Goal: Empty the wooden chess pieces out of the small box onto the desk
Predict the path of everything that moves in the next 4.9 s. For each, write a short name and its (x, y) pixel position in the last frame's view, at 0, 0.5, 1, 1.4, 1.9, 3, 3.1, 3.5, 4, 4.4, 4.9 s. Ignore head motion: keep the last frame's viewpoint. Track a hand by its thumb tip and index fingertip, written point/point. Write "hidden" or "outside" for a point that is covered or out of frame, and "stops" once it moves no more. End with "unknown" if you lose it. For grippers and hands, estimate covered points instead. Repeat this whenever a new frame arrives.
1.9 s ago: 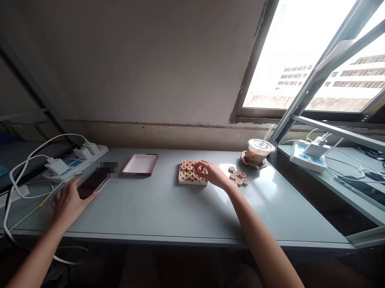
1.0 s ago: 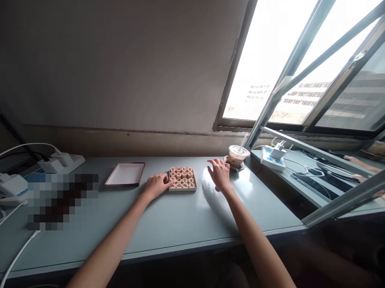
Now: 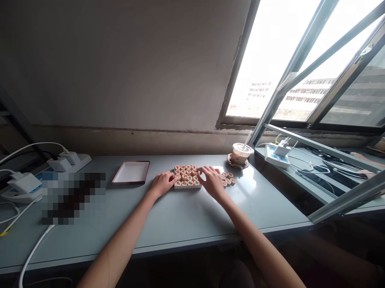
round wooden chess piece: hidden (212, 181) (191, 174) (190, 175) (190, 176) hidden hidden hidden hidden hidden hidden
round wooden chess piece: hidden hidden hidden hidden (222, 178) (198, 179) (198, 178) (197, 177) hidden hidden hidden
round wooden chess piece: hidden hidden hidden hidden hidden hidden hidden (223, 176) (221, 176) (206, 176) (180, 180)
right hand: (198, 174)/(198, 172) (211, 182)/(210, 180) (192, 176)/(192, 172) (192, 176)/(192, 175) (225, 179)/(224, 177) (198, 176)/(200, 176) (197, 177)/(200, 177) (197, 176)/(197, 177) (221, 176)/(218, 174) (205, 175)/(203, 173) (179, 183)/(178, 178)

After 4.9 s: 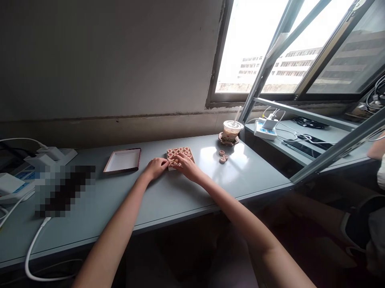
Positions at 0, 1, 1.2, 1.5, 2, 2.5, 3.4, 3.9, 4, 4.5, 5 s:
round wooden chess piece: (223, 160) (223, 160) (223, 160) (223, 160) (223, 160) (223, 160) (223, 160) (184, 159) (180, 162) stops
right hand: (173, 165)/(171, 160) (188, 157)/(188, 154) (188, 157)/(189, 153) (187, 156)/(186, 152) (188, 156)/(187, 155) (188, 154)/(186, 152) (223, 158)/(222, 159) (183, 162)/(184, 160) (179, 163)/(180, 161) (179, 163)/(179, 161) (227, 156)/(228, 157)

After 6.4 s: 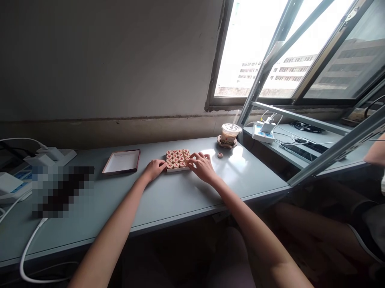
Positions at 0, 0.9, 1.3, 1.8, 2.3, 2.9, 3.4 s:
red box lid with white interior: (121, 162) (121, 162) (121, 162) (121, 162) (121, 162) (142, 142) (185, 158)
round wooden chess piece: (220, 155) (190, 161) (188, 163) (189, 163) hidden hidden hidden
left hand: (167, 164)/(164, 171) (167, 164)/(163, 171) (167, 164)/(165, 171) (167, 164)/(165, 171) (162, 159)/(162, 163) (147, 149)/(147, 148) (172, 155)/(168, 147)
right hand: (188, 163)/(187, 164) (188, 163)/(189, 160) (190, 165)/(187, 165) (193, 165)/(189, 165) (193, 166)/(188, 163) (195, 163)/(191, 158) (196, 154)/(198, 145)

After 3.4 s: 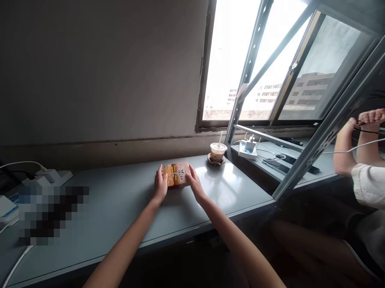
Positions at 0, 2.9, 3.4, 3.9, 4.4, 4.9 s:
red box lid with white interior: (176, 174) (171, 177) (171, 177) (170, 177) (171, 171) (131, 155)
left hand: (164, 173)/(161, 165) (152, 171)/(153, 170) (158, 173)/(157, 171) (164, 175)/(160, 175) (170, 178)/(160, 166) (137, 172)/(136, 165)

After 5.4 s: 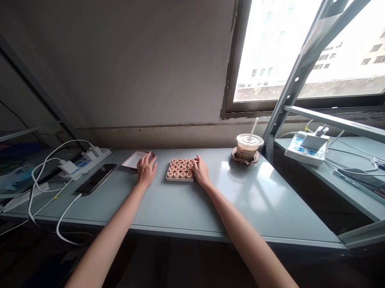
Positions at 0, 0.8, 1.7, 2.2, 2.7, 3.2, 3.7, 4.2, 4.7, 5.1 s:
round wooden chess piece: hidden hidden (189, 160) (198, 161) (198, 162) (198, 162) hidden hidden hidden hidden
round wooden chess piece: hidden hidden hidden hidden (189, 165) (202, 166) hidden hidden hidden hidden
left hand: (155, 163)/(157, 157) (167, 160)/(169, 159) (171, 165)/(172, 162) stops
right hand: (193, 160)/(195, 155) (187, 160)/(189, 157) (187, 158)/(191, 156) (200, 158)/(203, 150) (188, 164)/(188, 163) (200, 164)/(206, 164) (187, 170)/(187, 168) (192, 165)/(196, 164) (186, 176)/(187, 174) (193, 173)/(196, 168)

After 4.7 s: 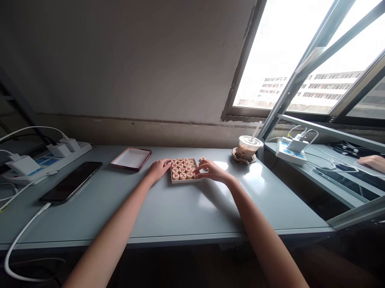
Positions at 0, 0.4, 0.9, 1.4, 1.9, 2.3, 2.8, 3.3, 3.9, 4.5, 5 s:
round wooden chess piece: hidden hidden hidden hidden (189, 162) (208, 157) hidden hidden hidden hidden hidden
round wooden chess piece: hidden hidden hidden hidden hidden hidden (193, 163) (200, 158) hidden hidden hidden
round wooden chess piece: hidden hidden hidden hidden hidden hidden hidden hidden (188, 170) (212, 162) (215, 162)
right hand: (196, 175)/(195, 173) (203, 172)/(204, 167) (201, 163)/(200, 156) (213, 157)/(207, 151) (191, 161)/(186, 159) (208, 157)/(204, 152) (191, 162)/(190, 161) (199, 161)/(195, 155) (199, 171)/(184, 169) (212, 162)/(212, 161) (213, 162)/(215, 160)

